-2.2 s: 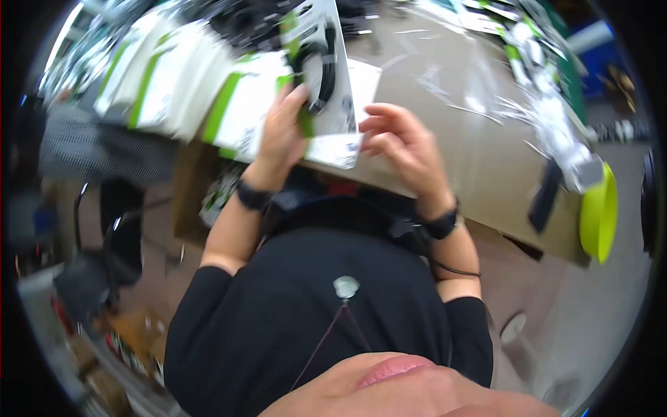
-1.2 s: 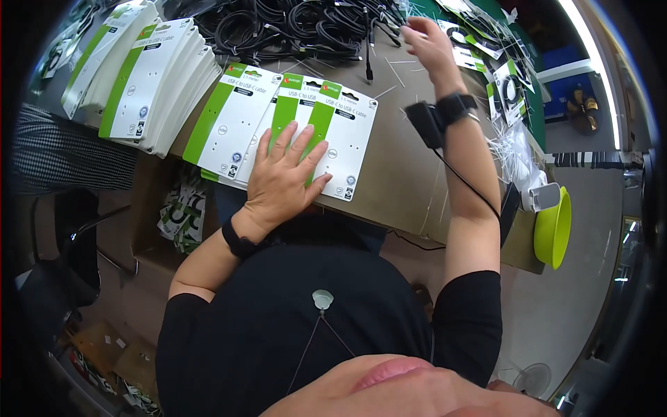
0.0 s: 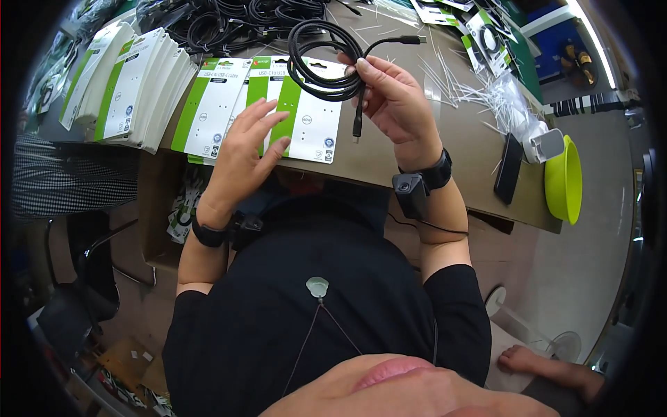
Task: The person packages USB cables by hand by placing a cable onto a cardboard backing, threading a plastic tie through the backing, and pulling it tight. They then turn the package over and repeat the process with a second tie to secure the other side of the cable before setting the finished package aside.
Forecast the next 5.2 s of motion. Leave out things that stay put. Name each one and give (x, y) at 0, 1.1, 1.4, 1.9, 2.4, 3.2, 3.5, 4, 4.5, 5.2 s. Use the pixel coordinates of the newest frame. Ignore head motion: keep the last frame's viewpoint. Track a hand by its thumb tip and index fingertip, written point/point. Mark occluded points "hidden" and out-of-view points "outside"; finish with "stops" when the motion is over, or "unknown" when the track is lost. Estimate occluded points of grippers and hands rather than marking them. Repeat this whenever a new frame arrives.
coiled black USB cable: (325, 59) (297, 122) (297, 124) (309, 122) (309, 143) (312, 135) (313, 121) (310, 111) stops
left hand: (282, 140)/(283, 114) (244, 87)/(261, 138) (264, 92)/(284, 131) (266, 103)/(302, 131) (282, 103)/(303, 134) (301, 113)/(323, 120) (305, 97)/(313, 90) (294, 96)/(310, 80) (292, 99)/(308, 85) (303, 97)/(319, 83)
right hand: (363, 61)/(341, 57) (346, 85)/(300, 85) (332, 89)/(293, 92) (347, 83)/(306, 80) (325, 99)/(291, 112) (328, 103)/(308, 106) (339, 97)/(319, 96) (360, 105)/(351, 97) (337, 95)/(332, 95) (311, 98)/(311, 97)

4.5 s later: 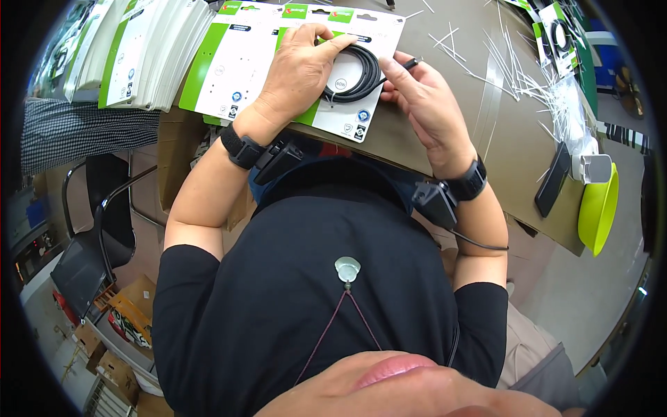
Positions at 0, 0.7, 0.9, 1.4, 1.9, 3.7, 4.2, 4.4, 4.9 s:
coiled black USB cable: (349, 73) (348, 76) (358, 73) (343, 27) outside (294, 35) (281, 37) (315, 41) (360, 87)
green-white cardboard backing card: (356, 73) (353, 81) (363, 77) (394, 30) (319, 29) (344, 25) (332, 24) (363, 31) (376, 110)
white plastic zip tie: hidden hidden hidden hidden hidden hidden (349, 68) (357, 75) (371, 78)
left hand: (329, 55)/(351, 40) (344, 54)/(364, 40) (344, 56)/(358, 29) (329, 63)/(341, 31) (268, 57)/(284, 38) (308, 62)/(315, 48) (300, 62)/(305, 46) (314, 73)/(315, 54) (334, 106)/(355, 84)
right hand: (385, 58)/(379, 56) (353, 57)/(353, 55) (365, 53)/(364, 48) (380, 45)/(384, 34) (515, 83)/(516, 80) unknown

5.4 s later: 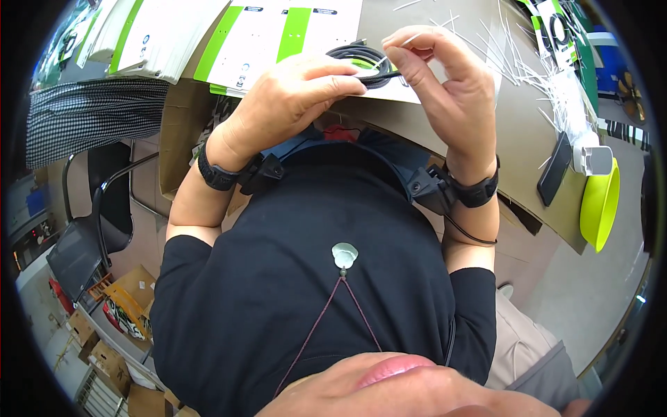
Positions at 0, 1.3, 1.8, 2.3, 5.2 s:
green-white cardboard backing card: (377, 85) (369, 91) (369, 93) (347, 85) (352, 90)
white plastic zip tie: (394, 51) (367, 75) (365, 85) (363, 61) (370, 77)
left hand: (335, 94)/(358, 83) (331, 100)/(354, 92) (333, 102)/(352, 95) (326, 85)/(346, 71) (359, 75)/(360, 66)
right hand: (395, 54)/(393, 51) (376, 73)/(376, 57) (372, 78)/(369, 65) (372, 106)/(358, 95) (373, 79)/(379, 68)

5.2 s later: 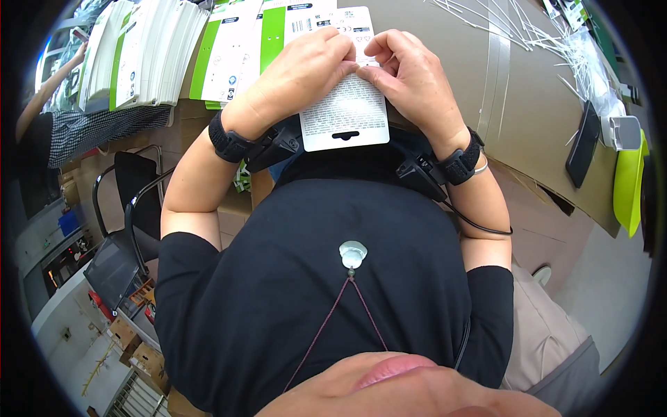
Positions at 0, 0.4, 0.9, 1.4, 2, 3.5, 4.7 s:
coiled black USB cable: hidden hidden hidden (340, 9) (351, 71) (334, 86) hidden
green-white cardboard backing card: (343, 81) (346, 77) (353, 79) (347, 32) (351, 79) (335, 92) (229, 44)
white plastic zip tie: (361, 65) (357, 56) (377, 51) (353, 63) (356, 117) (347, 110) (242, 67)
left hand: (348, 65)/(348, 54) (339, 65)/(347, 50) (345, 70)/(363, 52) (222, 36)/(217, 19) (329, 57)/(336, 36) (321, 72)/(322, 67) (229, 48)/(279, 25)
right hand: (363, 66)/(368, 53) (364, 54)/(367, 44) (383, 49)/(385, 40) (400, 65)/(382, 38) (369, 60)/(368, 44) (376, 56)/(376, 36) (377, 53)/(375, 46)

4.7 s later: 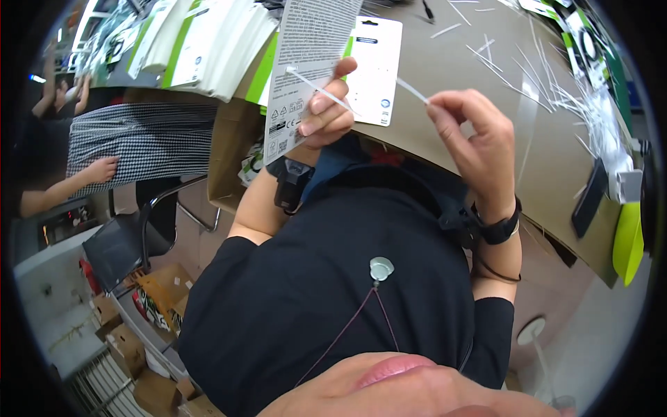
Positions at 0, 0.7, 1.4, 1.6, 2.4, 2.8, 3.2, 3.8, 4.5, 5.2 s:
coiled black USB cable: hidden hidden (382, 95) (394, 104) (414, 90) (423, 90) (426, 92) (419, 97) (396, 92) (378, 90)
green-white cardboard backing card: (311, 65) (306, 71) (398, 85) (415, 90) (423, 80) (431, 80) (434, 80) (438, 80) (405, 71) (383, 86)
white plastic zip tie: (318, 89) (315, 122) (413, 109) hidden hidden hidden hidden hidden hidden (398, 103)
white plastic zip tie: (414, 92) (382, 91) (389, 91) (392, 91) (420, 87) (418, 97) (418, 99) (417, 94) (390, 79) (366, 69)
left hand: (308, 68)/(359, 60) (295, 70)/(361, 70) (363, 82)/(375, 68) (383, 93)/(385, 70) (399, 83)/(403, 72) (404, 91)/(408, 71) (408, 97)/(413, 77) (411, 111)/(425, 84) (393, 111)/(418, 94) (365, 85)/(358, 61)
right hand: (438, 105)/(436, 98) (417, 110)/(417, 106) (445, 93)/(447, 77) (412, 109)/(411, 92) (431, 104)/(429, 107) (424, 112)/(426, 118) (423, 112)/(425, 118) (420, 101)/(419, 105) (422, 80)/(425, 66) (424, 65)/(428, 53)

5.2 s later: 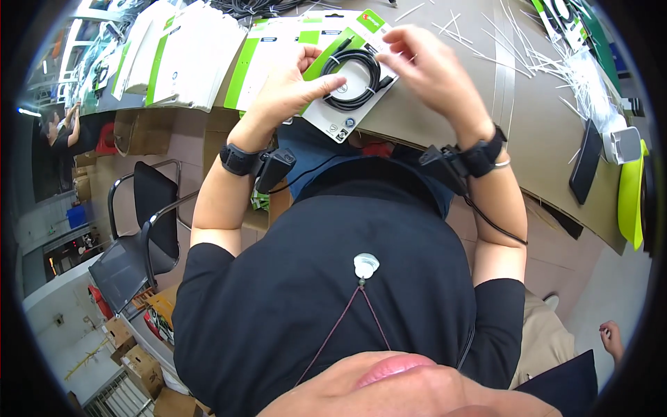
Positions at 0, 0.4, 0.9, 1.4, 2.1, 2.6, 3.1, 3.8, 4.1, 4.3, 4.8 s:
coiled black USB cable: (350, 79) (350, 87) (351, 89) (352, 88) (352, 86) (357, 82) (356, 83) (353, 86) (353, 83) (349, 69) (358, 65)
green-white cardboard backing card: (354, 75) (360, 80) (359, 84) (358, 85) (360, 80) (365, 79) (365, 76) (361, 81) (357, 72) (358, 56) (367, 51)
white plastic zip tie: (372, 90) (374, 94) (377, 99) hidden hidden hidden hidden hidden (383, 84) (387, 68) (396, 62)
white plastic zip tie: (336, 60) (338, 69) (340, 70) (345, 66) (345, 63) (345, 61) (344, 62) (339, 69) (332, 65) (317, 53) (326, 49)
left hand: (336, 76)/(327, 55) (339, 83)/(331, 61) (334, 71)/(335, 64) (343, 81)/(337, 64) (347, 81)/(337, 67) (334, 65)/(342, 70) (349, 76)/(337, 64) (349, 84)/(353, 71) (340, 80)/(343, 63) (328, 71)/(334, 49) (338, 63)/(344, 41)
right hand: (388, 47)/(391, 35) (364, 75)/(369, 62) (369, 66)/(369, 58) (364, 65)/(362, 57) (366, 69)/(372, 52) (351, 108)/(354, 94) (356, 115)/(356, 98) (339, 110)/(367, 51) (364, 90)/(399, 39) (406, 67)/(421, 37) (379, 81)/(377, 65)

